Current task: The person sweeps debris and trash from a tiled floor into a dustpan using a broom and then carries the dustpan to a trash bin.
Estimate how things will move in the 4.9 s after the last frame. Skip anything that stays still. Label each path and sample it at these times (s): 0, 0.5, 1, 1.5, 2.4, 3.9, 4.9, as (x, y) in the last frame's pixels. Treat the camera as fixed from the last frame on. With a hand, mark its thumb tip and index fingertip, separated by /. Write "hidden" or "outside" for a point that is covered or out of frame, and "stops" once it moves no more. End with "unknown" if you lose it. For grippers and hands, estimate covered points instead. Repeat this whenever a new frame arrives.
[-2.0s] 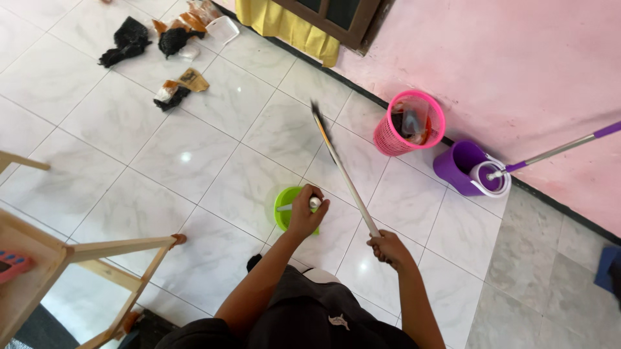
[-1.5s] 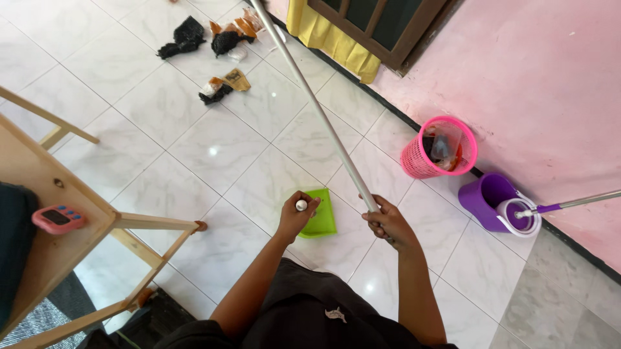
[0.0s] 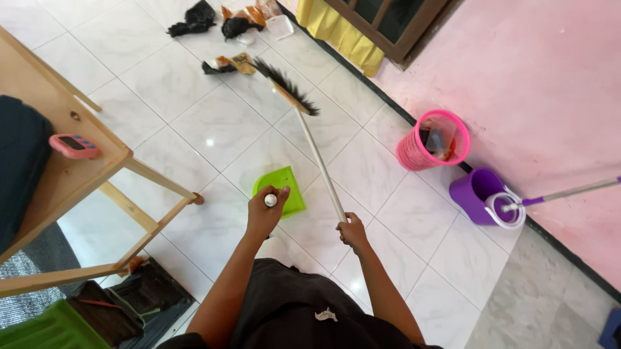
black-bristled broom with white handle: (306, 129) (370, 249) (274, 159) (311, 172) (251, 193) (234, 182) (365, 242)
green long-handled dustpan: (278, 189) (310, 224) (237, 226) (203, 229) (184, 256) (182, 249) (304, 195)
left hand: (287, 188)/(280, 199) (294, 216)/(288, 231) (255, 234)/(243, 247) (226, 236)/(216, 250) (220, 248)/(211, 263) (206, 251)/(196, 265) (319, 207)/(304, 218)
right hand: (338, 224)/(339, 216) (331, 257)/(332, 259) (307, 221)/(305, 221) (297, 250)/(301, 253) (279, 236)/(281, 238) (267, 239)/(266, 239) (359, 255)/(360, 259)

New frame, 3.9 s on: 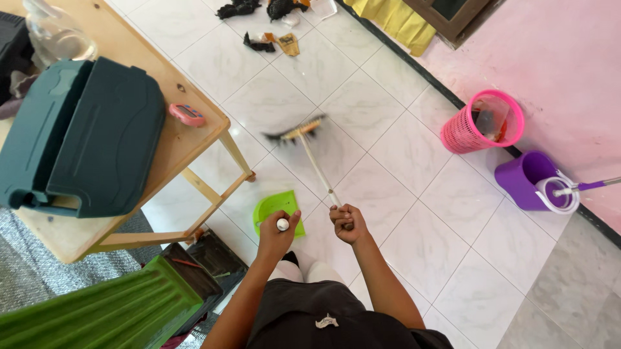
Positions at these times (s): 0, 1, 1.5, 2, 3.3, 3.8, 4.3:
black-bristled broom with white handle: (310, 154) (427, 217) (518, 213) (574, 219) outside (573, 307) (488, 290)
green long-handled dustpan: (278, 210) (386, 165) (519, 147) (592, 170) outside outside (597, 256)
left hand: (299, 213)/(288, 226) (402, 177)/(386, 187) (524, 169)/(505, 167) (583, 175)/(566, 170) outside outside (590, 250)/(581, 237)
right hand: (341, 208)/(339, 208) (421, 229)/(422, 233) (493, 246)/(492, 249) (522, 238)/(516, 240) (593, 280)/(587, 270) (516, 290)/(520, 283) (460, 249)/(460, 247)

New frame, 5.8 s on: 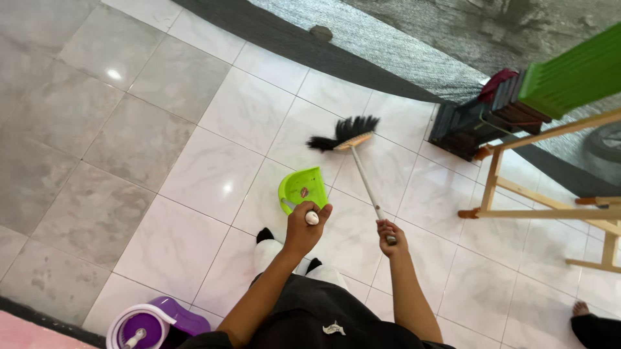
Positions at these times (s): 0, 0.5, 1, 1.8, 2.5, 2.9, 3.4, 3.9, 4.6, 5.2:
black-bristled broom with white handle: (359, 165) (437, 251) (346, 191) (328, 186) (441, 241) (329, 136) (264, 113) (334, 86) (394, 82) (391, 120)
green long-handled dustpan: (304, 191) (361, 240) (336, 247) (324, 247) (313, 215) (272, 169) (276, 135) (329, 88) (370, 50) (359, 78)
left hand: (330, 208)/(315, 218) (370, 246)/(354, 258) (365, 261)/(347, 271) (337, 259)/(325, 270) (311, 210)/(303, 223) (290, 183)/(277, 190) (281, 153)/(270, 159) (327, 109)/(317, 114) (354, 71)/(346, 72) (353, 103)/(341, 104)
right hand: (387, 214)/(376, 215) (435, 262)/(436, 263) (374, 268)/(378, 273) (379, 237)/(368, 239) (419, 228)/(424, 232) (353, 183)/(350, 185) (298, 177)/(304, 167) (357, 140)/(355, 144) (376, 119)/(371, 115) (373, 165)/(367, 160)

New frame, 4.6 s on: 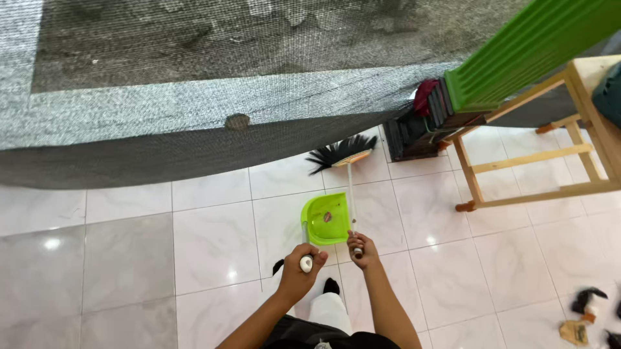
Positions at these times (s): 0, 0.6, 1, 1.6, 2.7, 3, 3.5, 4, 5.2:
black-bristled broom with white handle: (350, 180) (370, 218) (432, 338) (408, 322) (408, 342) (388, 287) (339, 229) (456, 314) (402, 211)
green long-handled dustpan: (326, 217) (332, 251) (374, 331) outside (330, 306) (334, 294) (368, 280) (407, 275) (407, 224)
left hand: (326, 253)/(318, 255) (345, 287)/(332, 291) outside outside (315, 323)/(302, 323) (320, 314)/(307, 315) (361, 298)/(346, 300) (392, 288)/(379, 290) (411, 252)/(394, 248)
right hand: (356, 226)/(349, 225) (382, 278)/(373, 274) outside outside outside (342, 348)/outside (354, 311)/(353, 315) outside (397, 280)/(396, 285)

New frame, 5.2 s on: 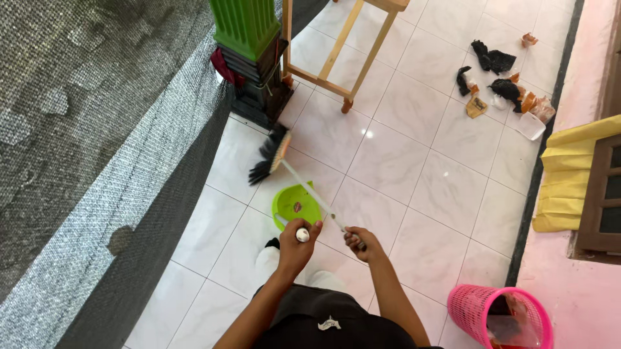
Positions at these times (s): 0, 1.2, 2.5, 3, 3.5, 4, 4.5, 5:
black-bristled broom with white handle: (299, 178) (289, 242) (391, 217) (284, 228) (398, 197) (383, 154) (364, 149) (427, 138)
green long-handled dustpan: (297, 207) (278, 303) (294, 284) (326, 258) (342, 246) (346, 193) (326, 157) (337, 141)
left hand: (320, 223)/(308, 232) (270, 316)/(265, 329) (295, 287)/(290, 302) (334, 267)/(329, 279) (348, 265)/(337, 272) (350, 219)/(345, 216) (334, 181)/(331, 183) (340, 162)/(337, 165)
right hand: (346, 226)/(349, 230) (334, 303)/(339, 308) (398, 270)/(395, 272) (351, 267)/(352, 270) (402, 248)/(403, 252) (412, 221)/(405, 222) (395, 196)/(388, 200) (403, 194)/(402, 198)

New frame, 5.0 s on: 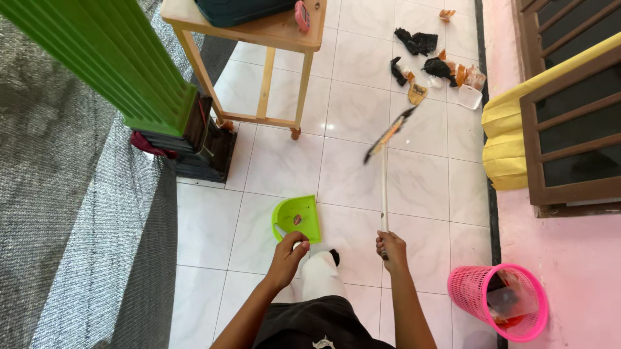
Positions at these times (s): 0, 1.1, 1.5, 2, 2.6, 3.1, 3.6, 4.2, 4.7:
black-bristled broom with white handle: (384, 168) (417, 133) (373, 130) (361, 130) (325, 149) (367, 127) (408, 223) (356, 167) (421, 134)
green long-handled dustpan: (297, 219) (360, 168) (351, 160) (323, 157) (300, 154) (304, 159) (309, 160) (306, 155) (347, 149)
left hand: (307, 244)/(305, 245) (372, 184)/(369, 188) (366, 178)/(364, 181) (334, 173)/(332, 177) (315, 174)/(312, 177) (311, 177)/(309, 181) (317, 171)/(316, 180) (322, 169)/(319, 175) (351, 163)/(349, 170)
right hand: (379, 232)/(380, 236) (404, 187)/(407, 189) (412, 186)/(403, 186) (362, 186)/(366, 191) (334, 207)/(337, 211) (366, 202)/(379, 197) (384, 207)/(384, 208) (367, 181)/(371, 187) (382, 191)/(383, 195)

